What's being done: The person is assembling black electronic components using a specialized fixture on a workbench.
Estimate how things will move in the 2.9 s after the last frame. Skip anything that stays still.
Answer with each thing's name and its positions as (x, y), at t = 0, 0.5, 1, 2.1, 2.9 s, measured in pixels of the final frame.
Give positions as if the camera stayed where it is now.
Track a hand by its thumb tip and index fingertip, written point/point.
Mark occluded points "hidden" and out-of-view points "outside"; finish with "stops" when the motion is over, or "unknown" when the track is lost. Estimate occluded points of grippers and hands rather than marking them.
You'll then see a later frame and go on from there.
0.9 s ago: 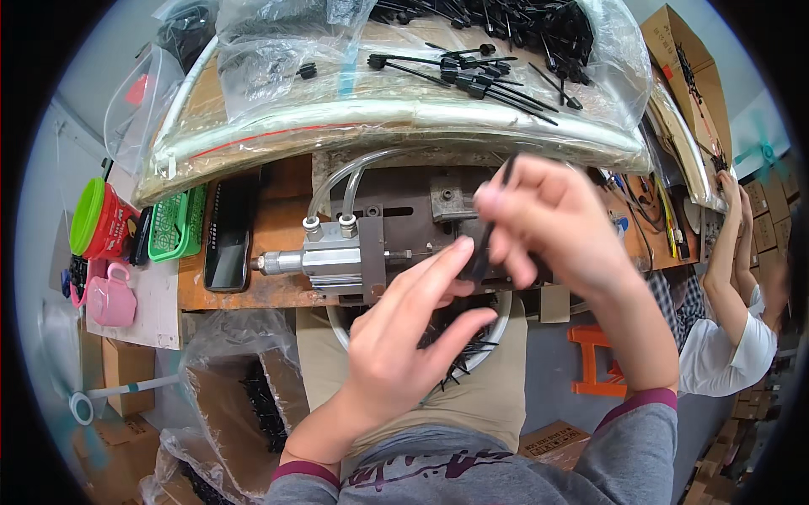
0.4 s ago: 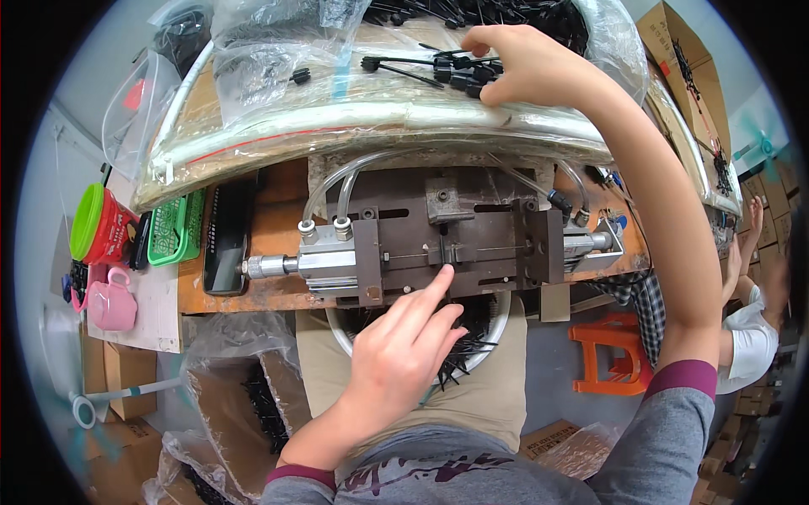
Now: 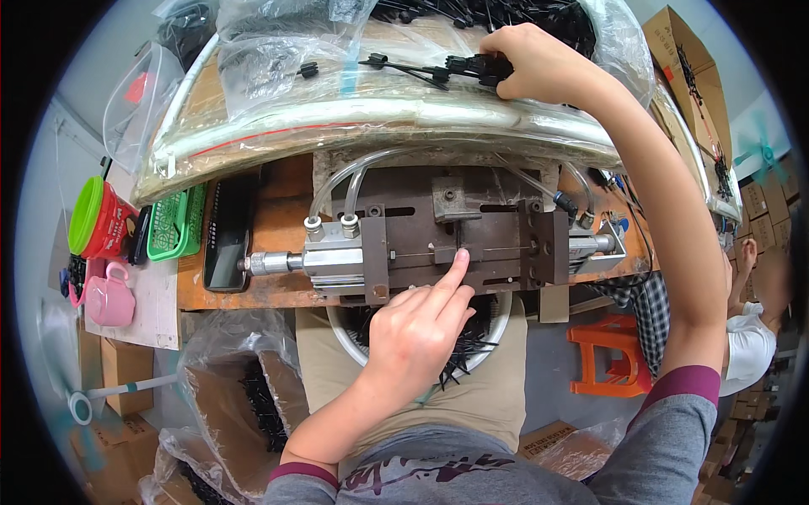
bunch of black stemmed components: (480, 67) (516, 36) (544, 33) (534, 313) (548, 291)
left hand: (465, 315)/(460, 297) (465, 313)/(459, 297) (489, 378)/(485, 336) (450, 333)/(455, 304) (480, 367)/(499, 329)
right hand: (507, 82)/(489, 54) (504, 72)/(510, 53) (507, 60)/(512, 54) (506, 301)/(514, 290) (527, 304)/(523, 297)

